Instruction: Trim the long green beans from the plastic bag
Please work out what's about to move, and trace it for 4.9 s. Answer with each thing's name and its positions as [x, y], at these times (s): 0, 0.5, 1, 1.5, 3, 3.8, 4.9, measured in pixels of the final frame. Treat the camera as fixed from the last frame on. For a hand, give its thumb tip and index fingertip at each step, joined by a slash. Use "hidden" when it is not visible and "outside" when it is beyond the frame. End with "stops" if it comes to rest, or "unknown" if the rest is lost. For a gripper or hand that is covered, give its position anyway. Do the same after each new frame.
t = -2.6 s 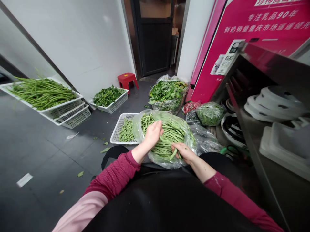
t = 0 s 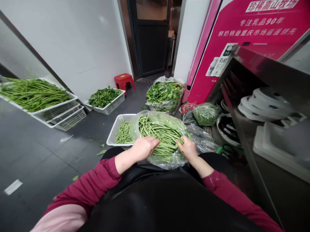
handful of green bean pieces: [181, 140] [179, 157] [179, 148] [179, 164] [187, 150] [191, 141] [183, 159]
long green bean: [166, 144] [166, 147] [165, 146] [171, 154] hidden hidden hidden
long green bean: hidden hidden hidden hidden hidden [176, 131] [169, 141]
left hand: [157, 144]/[159, 142] [157, 140]/[158, 136] [158, 146]/[156, 144] [160, 148]/[162, 143] [163, 147]/[163, 146] [168, 137]/[169, 134] [162, 134]/[165, 131]
right hand: [177, 140]/[181, 142] [169, 145]/[170, 150] [179, 134]/[181, 138] [168, 152]/[166, 155] [184, 140]/[185, 141] [188, 129]/[188, 127] [175, 145]/[175, 149]

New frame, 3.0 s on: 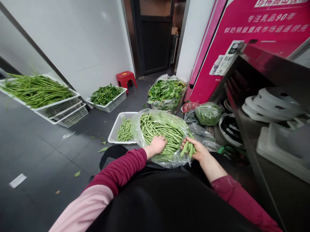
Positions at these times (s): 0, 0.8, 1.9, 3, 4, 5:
handful of green bean pieces: [188, 149] [193, 140] [185, 158] [181, 155] [177, 159] hidden
long green bean: hidden [178, 129] [171, 140] [158, 125] [169, 139] hidden
left hand: [165, 146]/[165, 145] [170, 136]/[170, 132] [164, 133]/[167, 129] [163, 130]/[162, 133] [170, 143]/[168, 146] [160, 139]/[161, 141]
right hand: [186, 139]/[187, 140] [190, 128]/[191, 126] [177, 144]/[177, 148] [176, 140]/[176, 144] [170, 146]/[168, 146] [119, 107]/[123, 107]

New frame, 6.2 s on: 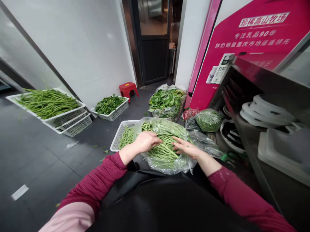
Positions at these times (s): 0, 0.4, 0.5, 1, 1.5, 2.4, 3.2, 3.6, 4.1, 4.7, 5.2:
long green bean: [164, 143] [162, 144] [167, 146] [174, 155] [169, 152] [168, 154] hidden hidden hidden hidden hidden
handful of green bean pieces: hidden hidden hidden hidden [181, 159] [173, 154] [190, 144] [193, 142] [190, 141] [191, 147] [189, 159]
long green bean: hidden hidden hidden hidden hidden hidden hidden hidden [171, 139] [181, 144] [178, 151]
left hand: [161, 145]/[163, 143] [158, 143]/[155, 142] [160, 146]/[155, 145] [166, 152]/[165, 150] [165, 155]/[161, 157] [167, 156]/[166, 161] [165, 150]/[166, 149] [164, 146]/[164, 147] [159, 143]/[161, 144] [166, 145]/[171, 143] [168, 147]/[166, 146]
right hand: [174, 143]/[170, 143] [174, 143]/[177, 151] [176, 141]/[178, 148] [172, 149]/[173, 158] [176, 143]/[177, 150] [169, 158]/[171, 159] [185, 135]/[188, 137] [187, 142]/[186, 143] [184, 138]/[185, 144] [184, 140]/[187, 148] [180, 150]/[179, 155]

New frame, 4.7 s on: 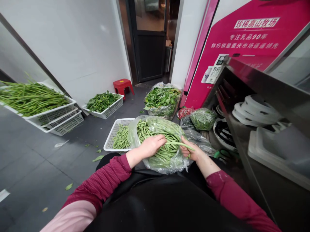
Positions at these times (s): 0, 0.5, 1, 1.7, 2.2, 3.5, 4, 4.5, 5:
handful of green bean pieces: [186, 146] [185, 158] [179, 156] [181, 166] [175, 158] [186, 156] [185, 149] [185, 144] [175, 148]
long green bean: [177, 144] [174, 150] [169, 148] [167, 153] [168, 157] hidden hidden hidden hidden
long green bean: hidden hidden hidden hidden hidden hidden [168, 140] [169, 143] [166, 149]
left hand: [162, 145]/[167, 142] [164, 146]/[162, 145] [167, 150]/[161, 150] [160, 148]/[155, 144] [167, 164]/[162, 166] [159, 151]/[160, 150] [159, 141]/[160, 140] [160, 145]/[161, 145] [163, 151]/[163, 151]
right hand: [180, 139]/[183, 147] [177, 150]/[175, 155] [174, 141]/[176, 148] [173, 156]/[171, 159] [170, 144]/[172, 149] [182, 145]/[181, 144] [180, 144]/[178, 143] [178, 145]/[179, 143] [168, 146]/[171, 148]

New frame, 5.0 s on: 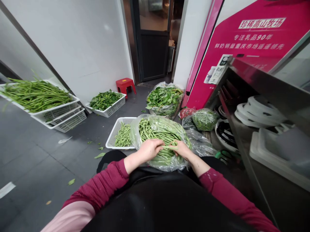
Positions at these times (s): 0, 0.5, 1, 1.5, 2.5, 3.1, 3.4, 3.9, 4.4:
handful of green bean pieces: [176, 147] [179, 159] [180, 154] [174, 156] [183, 156] [181, 158] [181, 159] [173, 158] [174, 154]
long green bean: [168, 148] [168, 149] [170, 155] [163, 143] hidden hidden hidden hidden hidden
long green bean: hidden hidden hidden hidden hidden hidden hidden [167, 148] [181, 135]
left hand: [164, 149]/[165, 149] [161, 142]/[159, 142] [164, 151]/[161, 153] [158, 140]/[158, 139] [155, 144]/[155, 144] [160, 147]/[161, 145] [162, 148]/[162, 147] [165, 148]/[169, 145] [165, 153]/[166, 155]
right hand: [170, 145]/[172, 146] [171, 152]/[170, 155] [173, 145]/[174, 147] [170, 145]/[171, 146] [178, 145]/[181, 148] [176, 149]/[177, 149] [176, 149]/[177, 149] [168, 144]/[168, 148] [174, 141]/[175, 147]

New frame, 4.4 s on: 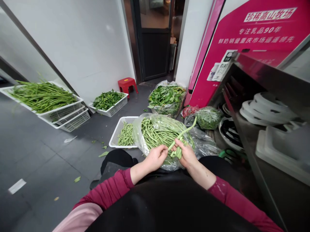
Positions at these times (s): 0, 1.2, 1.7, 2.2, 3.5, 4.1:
handful of green bean pieces: [176, 153] [180, 161] [180, 161] [183, 155] [181, 156] [151, 139]
long green bean: [183, 133] [172, 145] [175, 151] [159, 136] [172, 145] hidden
left hand: [167, 151]/[168, 154] [165, 131]/[167, 136] [168, 132]/[164, 134] [167, 134]/[164, 138] [166, 143]/[167, 144] [165, 163]/[163, 154]
right hand: [176, 139]/[177, 146] [175, 154]/[173, 154] [175, 149]/[173, 152] [179, 144]/[181, 147] [175, 144]/[176, 145] [144, 133]/[144, 133]

